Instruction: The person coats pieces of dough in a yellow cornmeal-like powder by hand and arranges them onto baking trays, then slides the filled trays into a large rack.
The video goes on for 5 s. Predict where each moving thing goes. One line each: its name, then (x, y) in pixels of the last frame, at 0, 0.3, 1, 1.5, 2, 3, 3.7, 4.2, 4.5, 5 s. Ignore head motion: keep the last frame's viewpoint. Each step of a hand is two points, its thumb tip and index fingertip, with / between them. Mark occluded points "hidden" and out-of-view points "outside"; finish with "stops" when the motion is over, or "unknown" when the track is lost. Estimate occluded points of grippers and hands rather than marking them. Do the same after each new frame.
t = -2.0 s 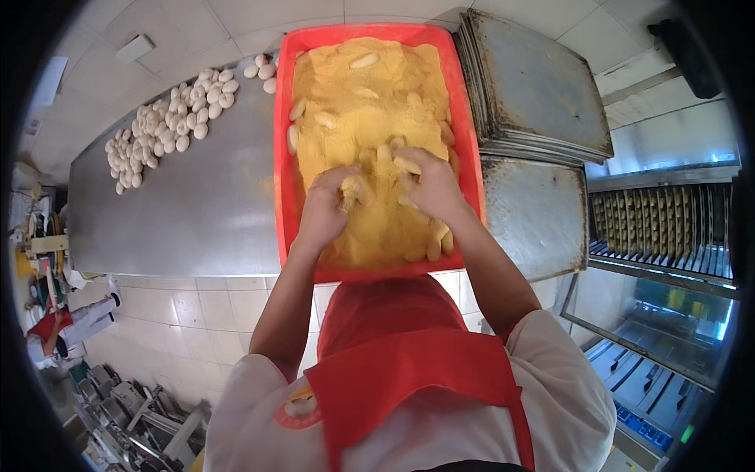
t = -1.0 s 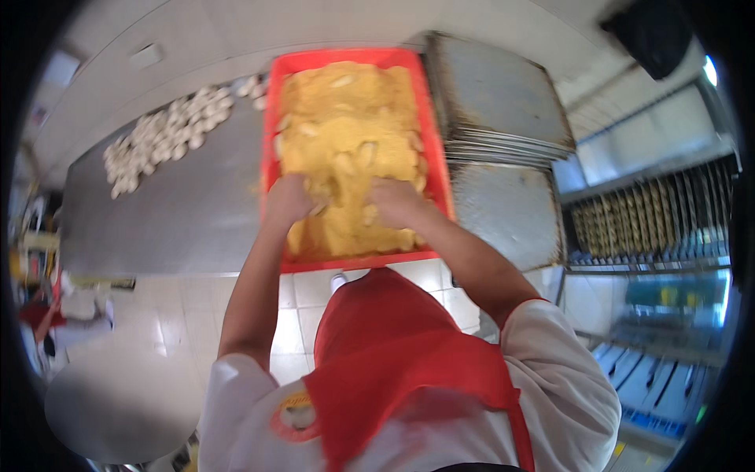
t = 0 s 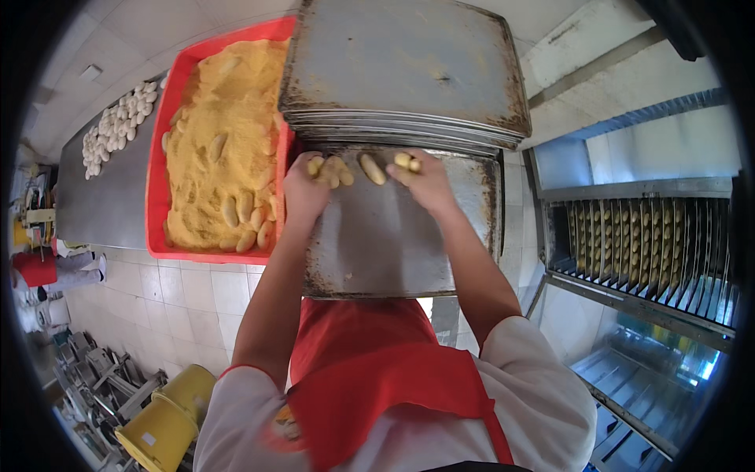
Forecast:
handful of coated dough pieces: (330, 171) (396, 169) (387, 174) (183, 238) hidden hidden hidden hidden hidden hidden
handful of coated dough pieces: (405, 163) (433, 165) (462, 172) (440, 169) stops
handful of coated dough pieces: hidden hidden hidden hidden (242, 224) (162, 205) (305, 218) (380, 212) (403, 207) (357, 179)
handful of coated dough pieces: hidden hidden hidden hidden (270, 203) (239, 199) (386, 208) (446, 206) (446, 209) (462, 206)
left hand: (330, 169)/(321, 158) (398, 169)/(399, 156) (399, 181)/(392, 158) (173, 219)/(183, 211) (243, 214)/(237, 202) (167, 207)/(165, 204) (309, 214)/(309, 192) (393, 208)/(390, 198) (413, 207)/(406, 189) (382, 150)/(380, 152)
right hand: (392, 168)/(399, 156) (424, 170)/(433, 154) (464, 181)/(468, 173) (438, 176)/(444, 161) (269, 204)/(276, 189) (226, 202)/(245, 183) (370, 212)/(380, 196) (437, 210)/(441, 196) (442, 216)/(449, 202) (467, 185)/(478, 176)

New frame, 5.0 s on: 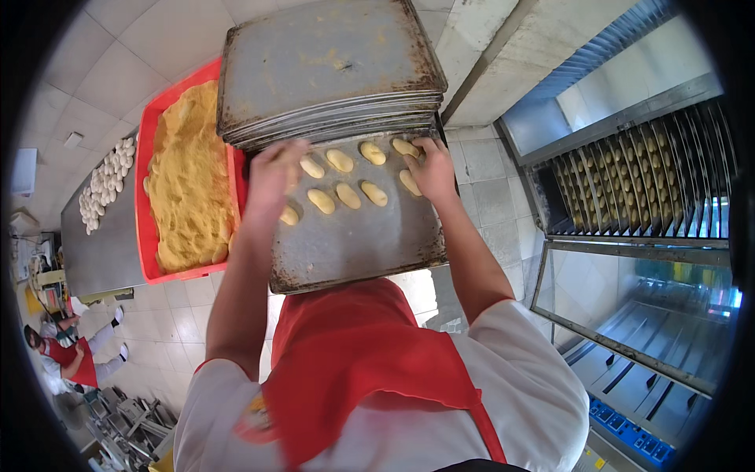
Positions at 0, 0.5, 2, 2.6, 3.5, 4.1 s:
handful of coated dough pieces: (290, 175) (156, 260) hidden hidden hidden hidden
handful of coated dough pieces: (409, 181) (394, 189) hidden hidden hidden hidden
handful of coated dough pieces: hidden hidden (146, 182) (149, 248) (282, 255) (279, 242)
handful of coated dough pieces: hidden hidden (189, 133) (192, 111) (347, 230) (318, 222)
left hand: (303, 144)/(306, 147) (144, 243)/(153, 237) (152, 188)/(150, 178) (141, 248)/(149, 242) (290, 256)/(287, 243) (281, 241)/(275, 233)
right hand: (409, 160)/(417, 148) (392, 189)/(395, 182) (181, 142)/(191, 134) (185, 128)/(194, 113) (339, 236)/(346, 223) (323, 231)/(322, 224)

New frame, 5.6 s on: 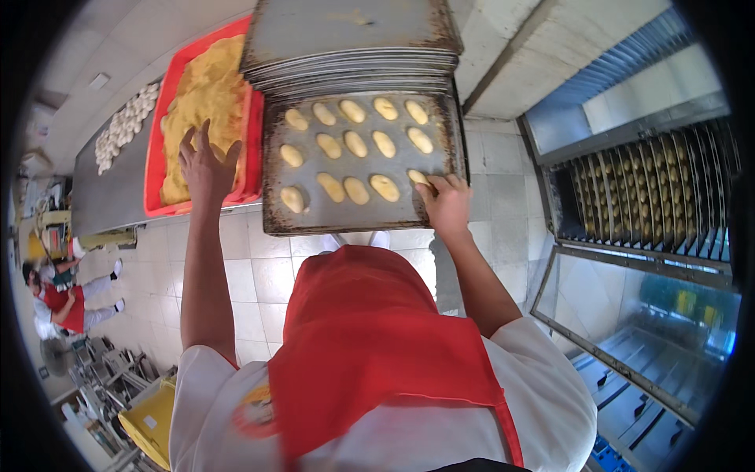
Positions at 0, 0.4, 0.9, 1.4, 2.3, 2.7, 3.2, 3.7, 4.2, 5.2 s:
rust-edged metal baking tray: (360, 159) (360, 159) (361, 161) (376, 178) (558, 227) (549, 212) (556, 206) (564, 196) hidden hidden
left hand: (228, 139)/(208, 126) (301, 209)/(290, 189) (272, 223)/(274, 214) (300, 265)/(300, 246) (490, 234)/(494, 226) (505, 190)/(511, 183) (524, 174)/(527, 168) (488, 211)/(483, 200) (426, 254)/(418, 248) (261, 292)/(256, 287)
right hand: (421, 187)/(430, 180) (332, 189)/(335, 179) (465, 220)/(489, 217) (450, 209)/(453, 200) (547, 271)/(547, 269) (532, 246)/(525, 245) (536, 239)/(531, 234) (565, 223)/(563, 220) (548, 254)/(543, 249) (367, 238)/(365, 225)

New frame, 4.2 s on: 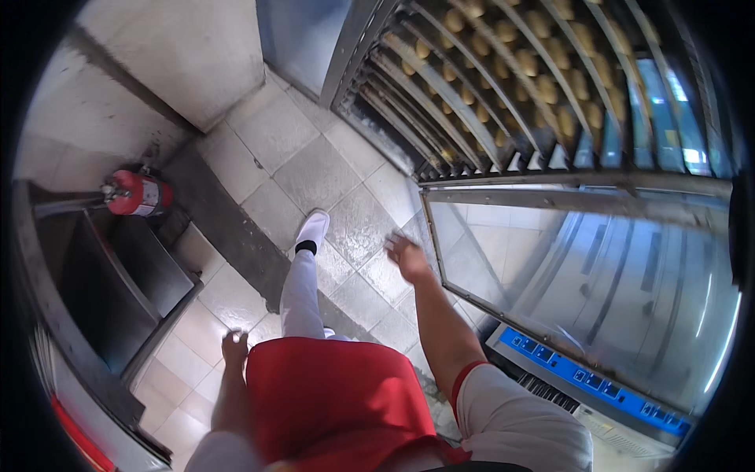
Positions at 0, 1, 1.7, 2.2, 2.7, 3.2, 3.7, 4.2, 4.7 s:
left hand: (245, 333)/(238, 329) (157, 443)/(155, 439) unknown
right hand: (395, 239)/(389, 232) (124, 422)/(117, 412) unknown

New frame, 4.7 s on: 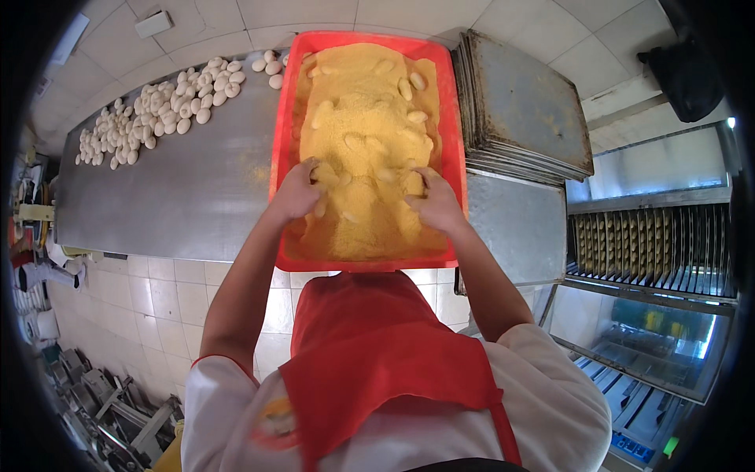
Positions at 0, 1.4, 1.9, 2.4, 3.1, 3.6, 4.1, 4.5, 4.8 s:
handful of coated dough pieces: (321, 179) (317, 200) (470, 207) (480, 183) (530, 201) (474, 214) (339, 250) (272, 235) hidden
handful of coated dough pieces: (414, 185) (402, 216) (513, 206) (545, 199) (553, 198) (536, 198) (535, 204) (537, 198) (541, 200)
left hand: (323, 188)/(326, 164) (312, 185)/(318, 175) (475, 207)/(469, 201) (486, 173)/(482, 169) (530, 205)/(531, 196) (487, 205)/(477, 198) (340, 224)/(332, 212) (282, 227)/(274, 211) (319, 207)/(317, 199)
right hand: (412, 194)/(414, 168) (390, 219)/(396, 213) (507, 200)/(506, 198) (538, 195)/(533, 191) (549, 203)/(549, 196) (529, 201)/(529, 195) (530, 198)/(532, 189) (525, 203)/(523, 191) (462, 191)/(463, 182)

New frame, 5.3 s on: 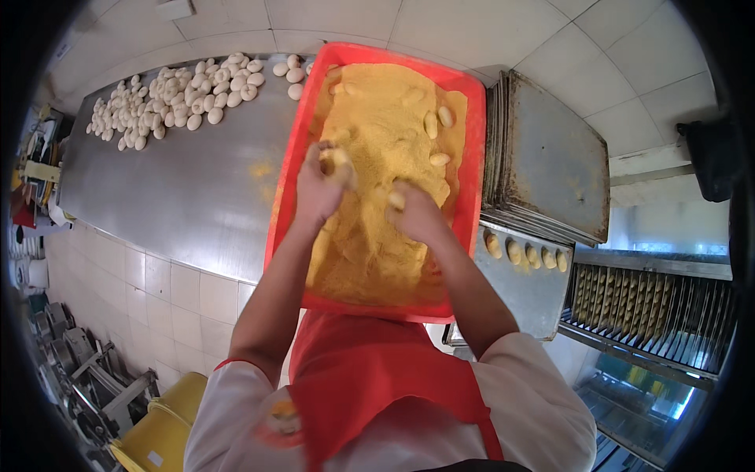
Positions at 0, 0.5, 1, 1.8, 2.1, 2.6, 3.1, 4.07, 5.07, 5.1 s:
handful of coated dough pieces: (337, 164) (318, 154) (301, 245) (492, 290) (476, 278) (511, 275) (536, 282) (284, 248) hidden hidden
handful of coated dough pieces: (396, 201) (406, 181) (400, 202) (531, 272) (509, 268) (531, 278) (556, 276) (556, 281) hidden hidden
left hand: (353, 168)/(339, 158) (336, 168)/(325, 152) (308, 238)/(307, 228) (496, 294)/(495, 274) (478, 280)/(472, 265) (514, 279)/(513, 263) (536, 286)/(536, 277) (296, 244)/(291, 229) (362, 188)/(356, 160) (361, 195)/(362, 166)
right hand: (391, 207)/(395, 184) (403, 197)/(402, 175) (394, 216)/(404, 201) (526, 278)/(528, 268) (509, 280)/(512, 268) (531, 288)/(537, 277) (554, 287)/(561, 278) (561, 264)/(566, 250) (407, 202)/(411, 175) (409, 208)/(413, 182)

